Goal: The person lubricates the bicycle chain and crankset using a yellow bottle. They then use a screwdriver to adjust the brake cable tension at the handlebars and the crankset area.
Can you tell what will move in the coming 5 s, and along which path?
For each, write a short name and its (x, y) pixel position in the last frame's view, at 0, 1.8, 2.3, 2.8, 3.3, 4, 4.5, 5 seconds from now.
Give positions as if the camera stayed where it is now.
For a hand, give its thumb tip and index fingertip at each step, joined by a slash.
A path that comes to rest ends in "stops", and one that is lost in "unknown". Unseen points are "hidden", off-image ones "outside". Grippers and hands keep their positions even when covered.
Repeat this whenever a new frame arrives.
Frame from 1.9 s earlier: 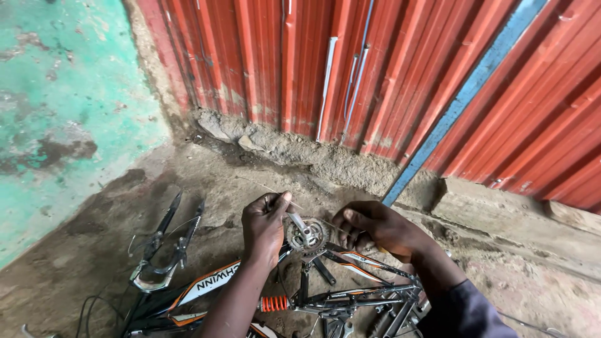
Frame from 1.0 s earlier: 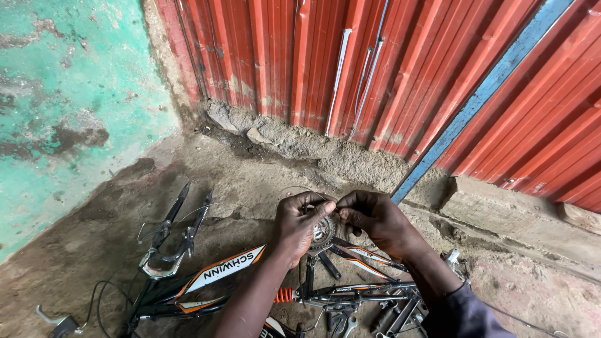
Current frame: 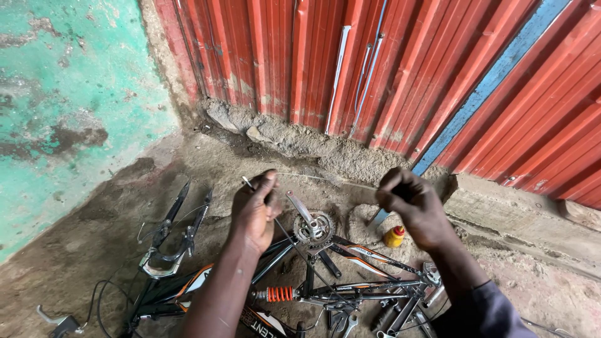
thin silver inner brake cable: (327, 179) (391, 231) (401, 224) (428, 206) (340, 201) (334, 198) stops
black cable housing: (293, 244) hidden (143, 229) (245, 184) (261, 200) (251, 195) (237, 190) (223, 192)
left hand: (272, 175)/(274, 180) (165, 255)/(166, 263) (131, 155)/(136, 165) (249, 195)/(263, 189) (313, 196)/(329, 191) (318, 202)/(329, 195) (322, 206)/(331, 194) (305, 198)/(312, 181)

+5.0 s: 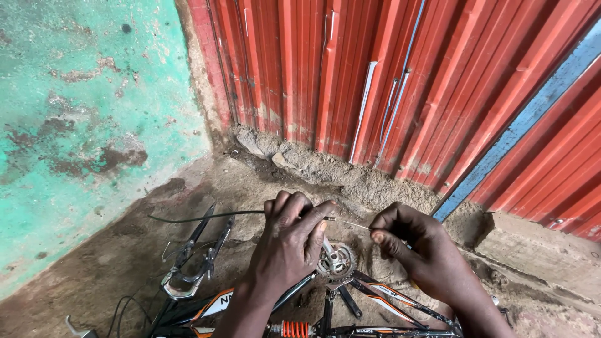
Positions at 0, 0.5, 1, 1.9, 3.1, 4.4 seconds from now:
thin silver inner brake cable: (357, 225) (353, 215) (330, 202) (339, 206) (340, 228) (311, 234)
black cable housing: (239, 212) (232, 213) (201, 217) (212, 220) (241, 219) (206, 233)
left hand: (324, 223)/(332, 205) (313, 221)/(323, 198) (278, 204)/(285, 185) (294, 219)/(298, 207) (322, 233)/(326, 221) (286, 239)/(297, 231)
right hand: (374, 239)/(376, 239) (380, 234)/(381, 227) (375, 242)/(366, 231) (360, 227)/(358, 230) (345, 237)/(346, 231) (326, 243)/(326, 244)

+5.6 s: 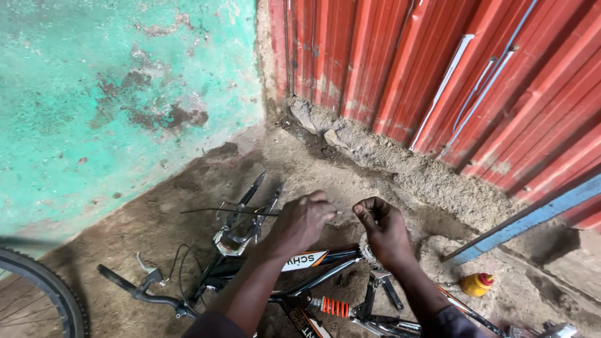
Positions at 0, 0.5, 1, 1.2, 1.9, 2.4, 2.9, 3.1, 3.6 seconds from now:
thin silver inner brake cable: (346, 211) (346, 207) (346, 214) (347, 216) (359, 239) (524, 95) (561, 146) (566, 191) (559, 209)
black cable housing: (254, 213) (261, 202) (264, 199) (252, 196) (298, 187) (461, 165) (432, 185) (433, 201) (424, 206)
left hand: (332, 215)/(326, 220) (337, 213)/(334, 214) (334, 219)/(333, 220) (327, 217)/(327, 222) (351, 212)/(337, 205) (427, 220)/(411, 200) (411, 204)/(409, 201) (419, 210)/(411, 211) (409, 219)/(403, 205)
right hand: (358, 211)/(358, 218) (351, 210)/(351, 218) (348, 219)/(347, 214) (358, 219)/(358, 222) (361, 250)/(351, 240) (427, 213)/(415, 205) (486, 223)/(471, 217) (580, 209)/(551, 200) (591, 214)/(583, 220)

